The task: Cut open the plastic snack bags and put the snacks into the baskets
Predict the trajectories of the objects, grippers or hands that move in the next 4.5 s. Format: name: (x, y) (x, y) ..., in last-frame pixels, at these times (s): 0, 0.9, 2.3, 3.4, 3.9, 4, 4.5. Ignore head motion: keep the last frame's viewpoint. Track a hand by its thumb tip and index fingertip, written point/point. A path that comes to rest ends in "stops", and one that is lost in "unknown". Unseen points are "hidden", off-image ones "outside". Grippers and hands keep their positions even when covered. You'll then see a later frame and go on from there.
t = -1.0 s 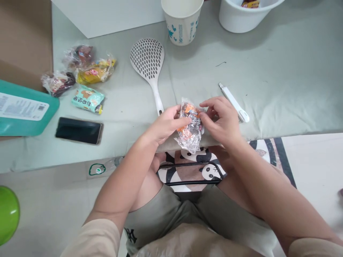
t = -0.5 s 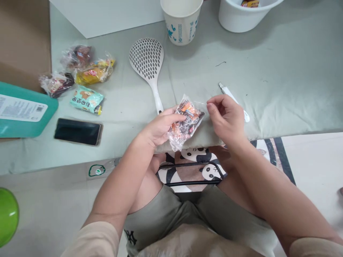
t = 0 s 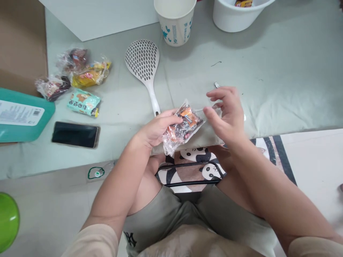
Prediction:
clear plastic wrap: (183, 128) (186, 132) (193, 108) (188, 100) (189, 109) (191, 112) (184, 96)
dark snack packet with orange candies: (183, 124) (186, 130) (193, 107) (191, 112) (192, 107) (192, 107) (189, 109)
left hand: (186, 121)/(189, 115) (187, 129)/(191, 127) (186, 117)/(183, 124) (170, 125)/(183, 117) (163, 122)/(172, 124) (165, 125)/(172, 127) (179, 117)/(181, 112)
right hand: (203, 108)/(204, 97) (205, 107)/(202, 108) (202, 114)/(204, 104) (202, 121)/(187, 114) (222, 115)/(209, 116) (230, 116)/(218, 120) (191, 115)/(181, 107)

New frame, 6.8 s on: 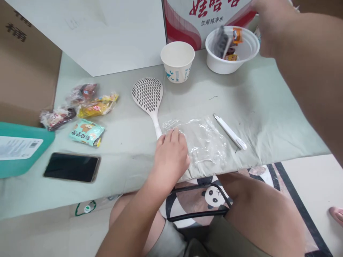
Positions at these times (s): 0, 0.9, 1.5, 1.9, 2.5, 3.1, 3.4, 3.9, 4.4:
clear plastic wrap: (197, 141) (193, 148) (196, 154) (189, 141) (181, 135) (183, 131) (179, 131) (169, 125) (186, 132)
dark snack packet with orange candies: (226, 41) (218, 51) stops
left hand: (181, 151)/(181, 139) (184, 149)/(181, 147) (193, 133)/(184, 141) (179, 123)/(171, 130) (141, 109)/(149, 120) (147, 106)/(147, 119) (145, 106)/(145, 119) (128, 104)/(131, 117) (153, 111)/(152, 122)
right hand: (249, 11)/(252, 15) (206, 133)/(204, 124) (208, 127)/(210, 120) (219, 116)/(216, 115) (200, 131)/(205, 132) (202, 122)/(202, 126) (194, 133)/(197, 132) (193, 143)/(192, 137) (208, 123)/(206, 119)

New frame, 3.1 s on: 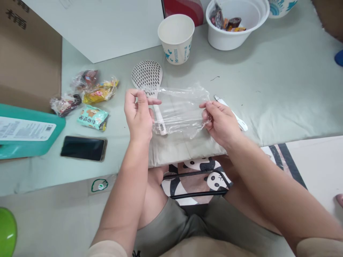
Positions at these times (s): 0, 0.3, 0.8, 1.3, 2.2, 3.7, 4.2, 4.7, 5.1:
clear plastic wrap: (180, 111) (175, 111) (166, 105) (183, 112) (181, 110) (180, 110) (174, 110) (170, 109) (175, 109)
left hand: (142, 84)/(143, 99) (140, 83)/(141, 99) (123, 82)/(129, 97) (148, 89)/(149, 102) (160, 107)/(152, 107) (157, 97)/(151, 102) (151, 97)/(146, 100) (140, 91)/(134, 98) (150, 99)/(140, 98)
right hand: (199, 101)/(200, 107) (191, 112)/(195, 113) (190, 122)/(189, 118) (206, 103)/(203, 99) (203, 109)/(207, 109) (200, 101)/(201, 105) (199, 101)/(201, 98) (199, 105)/(199, 100) (197, 111)/(200, 109)

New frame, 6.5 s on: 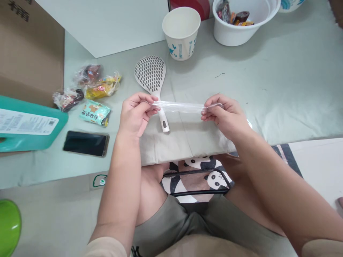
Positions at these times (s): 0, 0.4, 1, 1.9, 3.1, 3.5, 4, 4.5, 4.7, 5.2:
clear plastic wrap: (180, 108) (167, 112) (175, 137) (223, 94) (193, 110) (189, 111) (179, 103) (186, 111) (181, 109) (173, 111)
left hand: (154, 102)/(150, 103) (151, 97)/(137, 90) (169, 112)/(161, 103) (186, 123)/(182, 125) (186, 120)/(182, 131) (193, 124)/(197, 112) (186, 110)/(181, 96) (190, 110)/(189, 115) (189, 112)/(187, 113) (167, 114)/(171, 116)
right hand: (206, 109)/(206, 107) (189, 124)/(189, 117) (167, 155)/(169, 151) (214, 94)/(186, 92) (196, 127)/(177, 105) (196, 128)/(186, 120) (191, 114)/(192, 101) (186, 116)/(185, 109) (185, 112)/(182, 107) (172, 111)/(178, 108)

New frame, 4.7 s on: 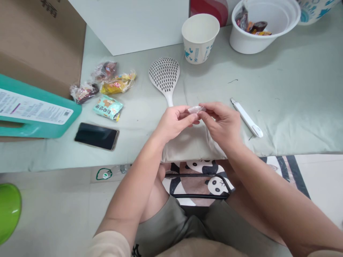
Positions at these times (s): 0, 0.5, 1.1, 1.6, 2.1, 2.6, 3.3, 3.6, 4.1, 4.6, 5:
clear plastic wrap: (195, 110) (187, 111) (197, 19) hidden hidden hidden hidden hidden hidden hidden hidden
mint green wrapped snack pack: (108, 108) (108, 108) (108, 108) (108, 108) (139, 112) (190, 119) (206, 105) (198, 105) (200, 105) (206, 106) (206, 105)
white utility knife: (247, 118) (247, 118) (247, 118) (247, 118) (247, 118) (247, 118) (247, 118) (243, 114) (239, 112) (215, 120) (214, 120)
left hand: (203, 114)/(200, 115) (181, 113)/(184, 116) (157, 109)/(157, 118) (97, 98)/(103, 92) (76, 101)/(72, 99) (151, 93)/(156, 103) (212, 97)/(201, 97) (204, 99)/(192, 98) (205, 95)/(198, 99) (214, 104)/(204, 97) (213, 119)/(206, 90)
right hand: (198, 113)/(196, 109) (186, 111)/(191, 109) (204, 16)/(204, 8) (113, 104)/(114, 106) (113, 120)/(113, 111) (196, 121)/(187, 121) (224, 117)/(213, 114) (242, 122)/(246, 112) (234, 119)/(232, 118) (213, 120)/(211, 122) (213, 120)/(207, 119)

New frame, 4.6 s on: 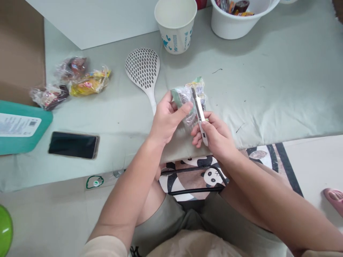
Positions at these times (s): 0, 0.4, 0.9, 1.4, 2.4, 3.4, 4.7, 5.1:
mint green wrapped snack pack: (189, 102) (189, 102) (189, 103) (183, 101) (164, 88) (162, 88) (191, 111) (190, 110)
white utility knife: (200, 116) (199, 117) (198, 118) (196, 120) (188, 125) (218, 108) (228, 107) (228, 107)
left hand: (195, 101)/(185, 93) (197, 116)/(187, 85) (191, 113)/(183, 94) (189, 104)/(177, 89) (164, 93)/(150, 78) (156, 89)/(145, 79) (191, 110)/(190, 100) (190, 107)/(186, 97)
right hand: (196, 118)/(196, 119) (196, 118)/(192, 117) (193, 119)/(192, 125) (191, 125)/(190, 129) (185, 134)/(184, 135) (215, 118)/(211, 118) (200, 127)/(199, 129) (204, 124)/(206, 127)

